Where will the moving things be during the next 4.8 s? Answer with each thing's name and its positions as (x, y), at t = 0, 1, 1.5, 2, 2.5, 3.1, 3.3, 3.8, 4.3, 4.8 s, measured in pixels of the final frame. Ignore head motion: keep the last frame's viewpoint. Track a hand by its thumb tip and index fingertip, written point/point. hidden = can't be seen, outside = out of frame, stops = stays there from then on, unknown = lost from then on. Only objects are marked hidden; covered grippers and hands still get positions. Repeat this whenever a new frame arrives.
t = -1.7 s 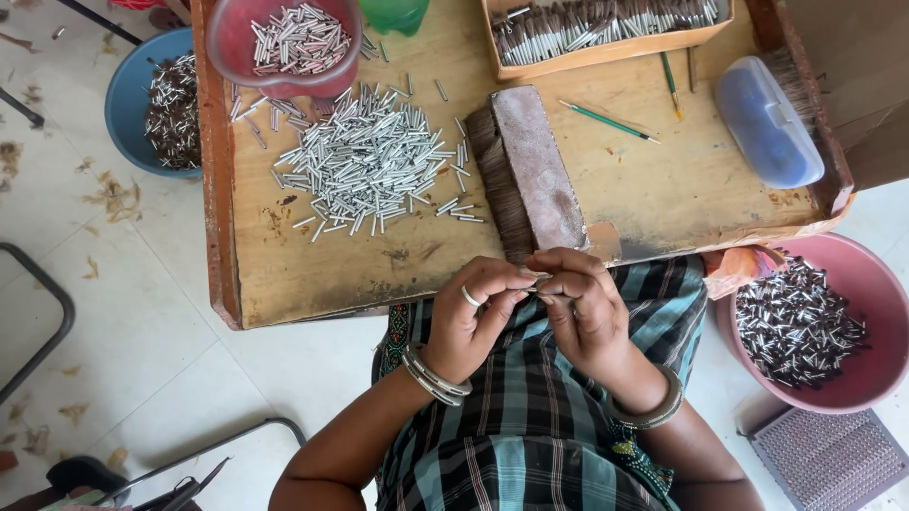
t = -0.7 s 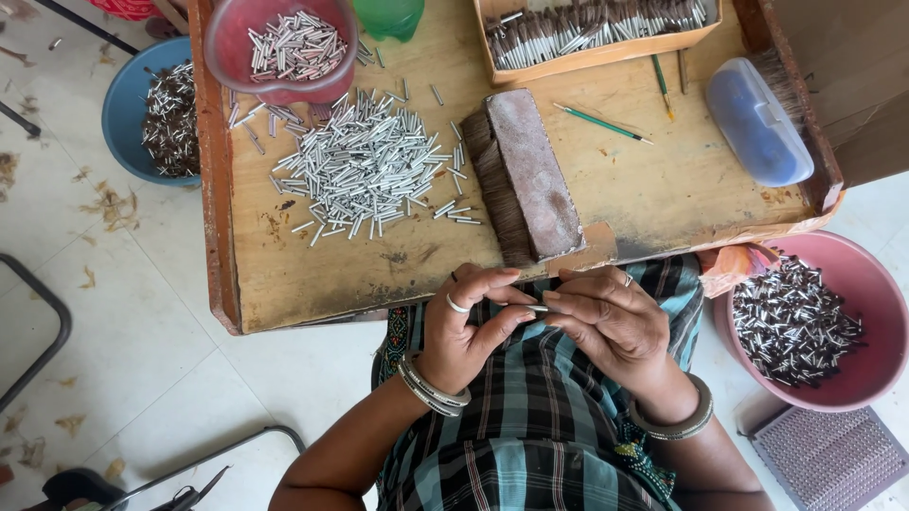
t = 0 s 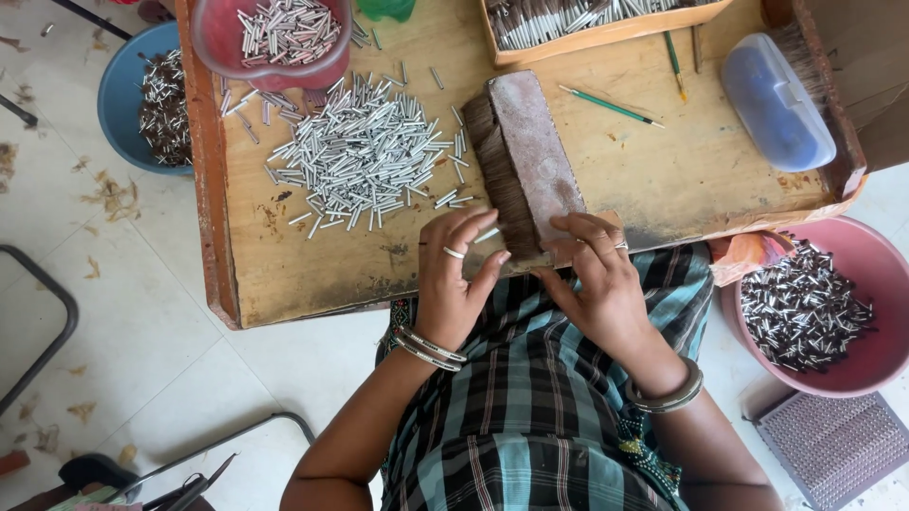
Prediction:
small silver metal ferrule: hidden hidden hidden hidden hidden (518, 265) (525, 270) (526, 283) (539, 293) (545, 297)
left hand: (511, 257)/(494, 215) (521, 252)/(515, 177) (540, 287)/(545, 224) (524, 264)/(532, 265) (403, 228)/(394, 221) (513, 270)/(523, 257) (524, 280)/(530, 264) (524, 287)/(524, 269) (534, 300)/(521, 264) (538, 302)/(525, 270)
right hand: (537, 276)/(548, 248) (529, 244)/(523, 222) (563, 275)/(557, 261) (527, 299)/(540, 263) (531, 258)/(532, 254) (540, 264)/(539, 262) (548, 272)/(549, 268) (544, 300)/(544, 282) (554, 310)/(555, 288) (554, 307)/(560, 290)

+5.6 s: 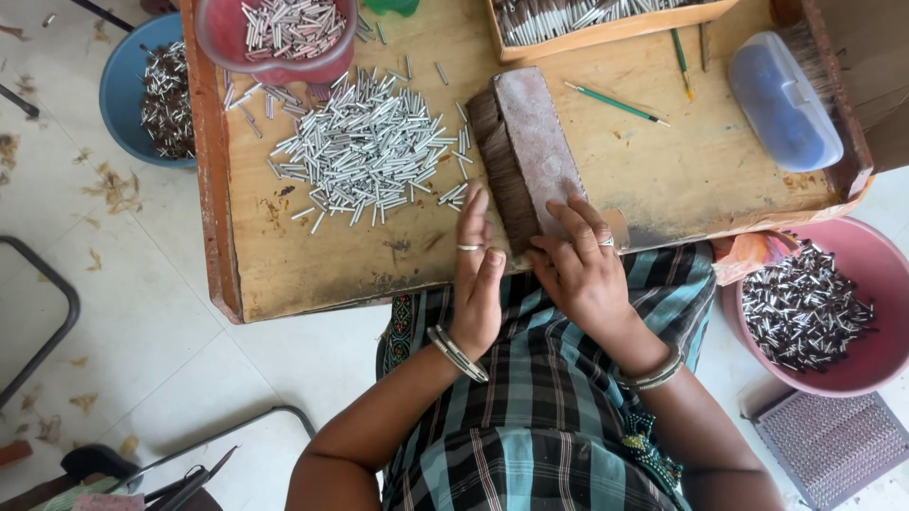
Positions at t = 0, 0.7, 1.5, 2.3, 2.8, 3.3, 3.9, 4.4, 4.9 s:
small silver metal ferrule: (317, 223) (317, 223) (317, 223) (413, 245) (488, 263) (523, 275) (525, 294) (540, 301) (498, 232)
tuft of brown bristles: hidden hidden (545, 290) (527, 278) (514, 266) (540, 273) hidden hidden hidden
left hand: (509, 254)/(484, 193) (517, 254)/(515, 187) (542, 295)/(553, 272) (415, 234)/(405, 227) (487, 269)/(498, 257) (519, 282)/(524, 266) (527, 301)/(520, 266) (531, 307)/(521, 266) (512, 253)/(508, 224)
right hand: (535, 259)/(541, 238) (529, 252)/(523, 219) (553, 299)/(545, 287) (522, 273)/(524, 270) (532, 272)/(533, 269) (541, 281)/(548, 274) (541, 313)/(548, 288) (546, 311)/(550, 292) (540, 270)/(547, 243)

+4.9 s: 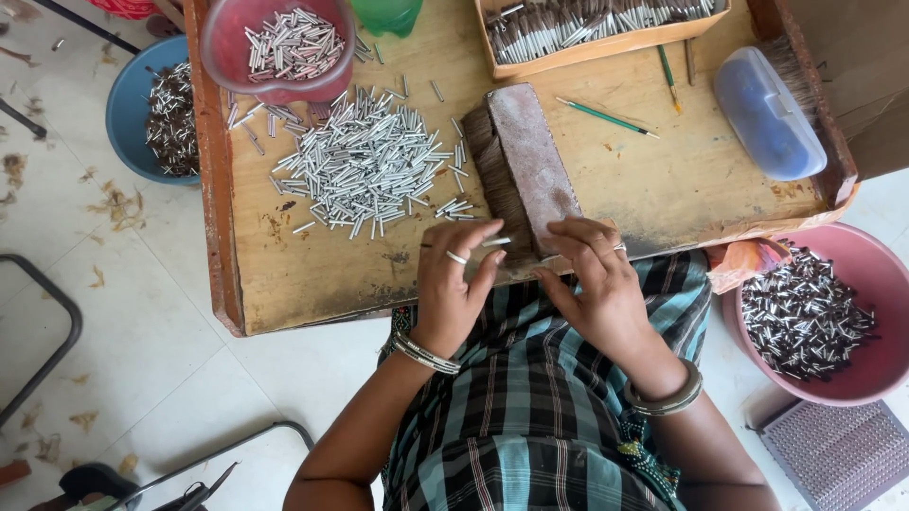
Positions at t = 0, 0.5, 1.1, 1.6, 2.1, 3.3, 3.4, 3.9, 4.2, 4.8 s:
small silver metal ferrule: (304, 227) (304, 227) (304, 227) (304, 227) (304, 227) (521, 277) (519, 279) (520, 291) (528, 297) (534, 292)
tuft of brown bristles: hidden hidden hidden (549, 285) (507, 267) (537, 278) (536, 276) hidden hidden hidden
left hand: (512, 261)/(507, 232) (455, 257)/(450, 199) (515, 256)/(511, 184) (543, 298)/(558, 266) (504, 278)/(515, 279) (519, 286)/(526, 272) (520, 286)/(523, 271) (525, 300)/(519, 275) (527, 305)/(516, 269) (525, 299)/(514, 258)
right hand: (539, 277)/(545, 251) (533, 248)/(536, 241) (524, 257)/(517, 227) (557, 296)/(551, 285) (508, 291)/(516, 273) (541, 281)/(545, 277) (540, 284)/(544, 279) (539, 309)/(543, 288) (543, 312)/(545, 289) (544, 299)/(547, 286)

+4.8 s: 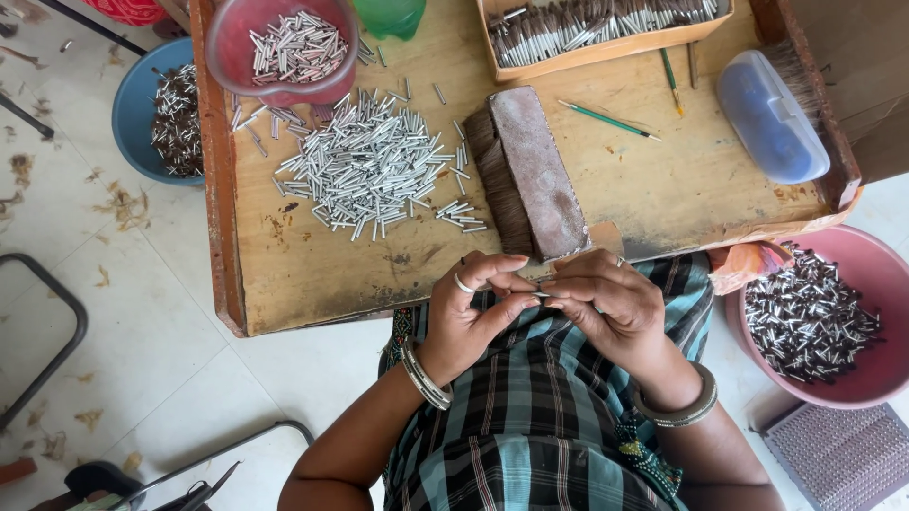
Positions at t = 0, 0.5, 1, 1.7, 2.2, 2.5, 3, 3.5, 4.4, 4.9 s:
small silver metal ferrule: hidden hidden hidden hidden hidden hidden hidden (536, 277) (534, 293) (542, 295)
tuft of brown bristles: hidden hidden hidden (546, 285) (528, 278) (528, 270) (543, 274) (549, 277) hidden hidden
left hand: (530, 300)/(519, 259) (486, 257)/(483, 201) (512, 261)/(507, 198) (537, 292)/(548, 250) (513, 271)/(521, 274) (509, 269)/(509, 262) (382, 224)/(370, 222) (530, 283)/(536, 269) (535, 300)/(529, 274) (538, 304)/(526, 276)
right hand: (549, 301)/(552, 287) (528, 263)/(529, 252) (527, 253)/(522, 222) (559, 285)/(555, 277) (515, 292)/(525, 267) (529, 277)/(534, 271) (533, 271)/(538, 266) (554, 278)/(553, 275) (549, 310)/(554, 284) (552, 308)/(553, 289)

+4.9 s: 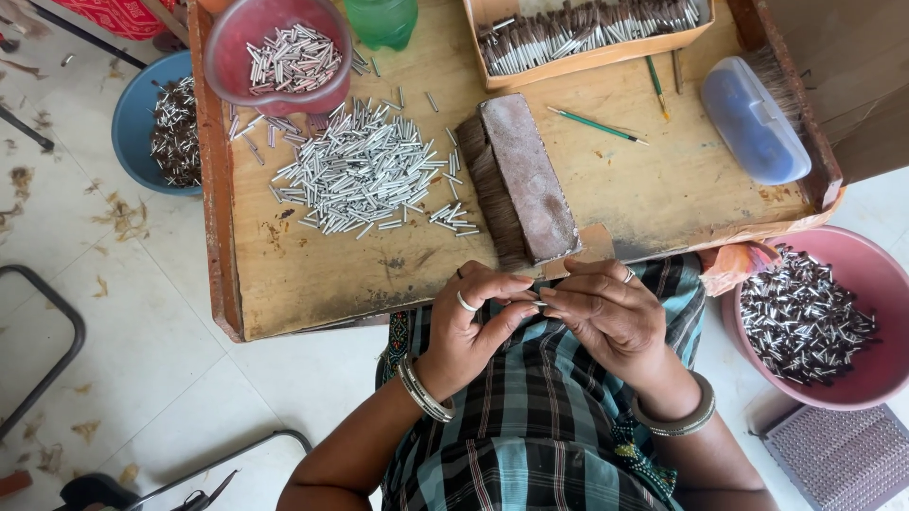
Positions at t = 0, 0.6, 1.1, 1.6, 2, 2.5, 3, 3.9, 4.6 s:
small silver metal ferrule: (537, 301) (545, 305) (495, 246) hidden hidden hidden hidden hidden hidden
tuft of brown bristles: hidden hidden hidden hidden hidden (519, 264) (532, 267) (527, 268) (527, 282)
left hand: (533, 310)/(521, 283) (542, 314)/(526, 289) (501, 252)/(496, 231) (462, 251)/(452, 196) (512, 262)/(503, 192) (535, 281)/(528, 211) (519, 267)/(527, 268) (450, 249)/(451, 242) (511, 286)/(517, 271)
right hand: (548, 314)/(548, 295) (552, 310)/(557, 296) (531, 268)/(533, 249) (526, 248)/(530, 239) (519, 254)/(510, 224) (556, 275)/(556, 264) (529, 307)/(538, 262) (526, 266)/(528, 261) (529, 285)/(533, 278)

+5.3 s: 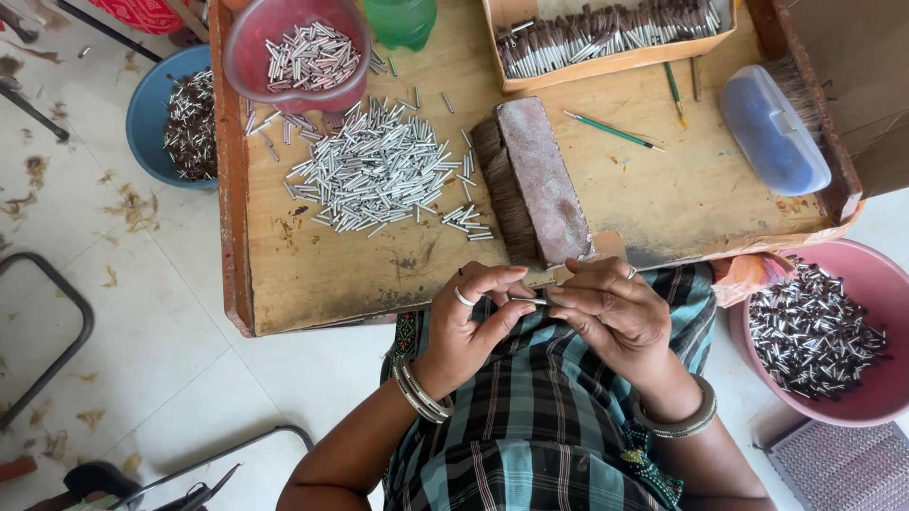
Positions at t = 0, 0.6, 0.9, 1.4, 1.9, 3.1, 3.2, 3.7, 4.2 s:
small silver metal ferrule: (530, 301) (565, 299) (550, 306) (528, 305) hidden hidden hidden hidden hidden
left hand: (529, 309)/(521, 271) (555, 306)/(549, 271) (538, 308)/(531, 278) (519, 309)/(515, 275) (465, 241)/(455, 189) (506, 242)/(479, 166) (510, 242)/(472, 166) (509, 301)/(490, 255) (458, 286)/(413, 229)
right hand: (549, 320)/(553, 294) (576, 310)/(577, 292) (556, 317)/(560, 303) (540, 308)/(540, 300) (520, 262)/(524, 224) (535, 240)/(528, 212) (549, 250)/(541, 224) (529, 268)/(525, 243) (523, 266)/(519, 236)

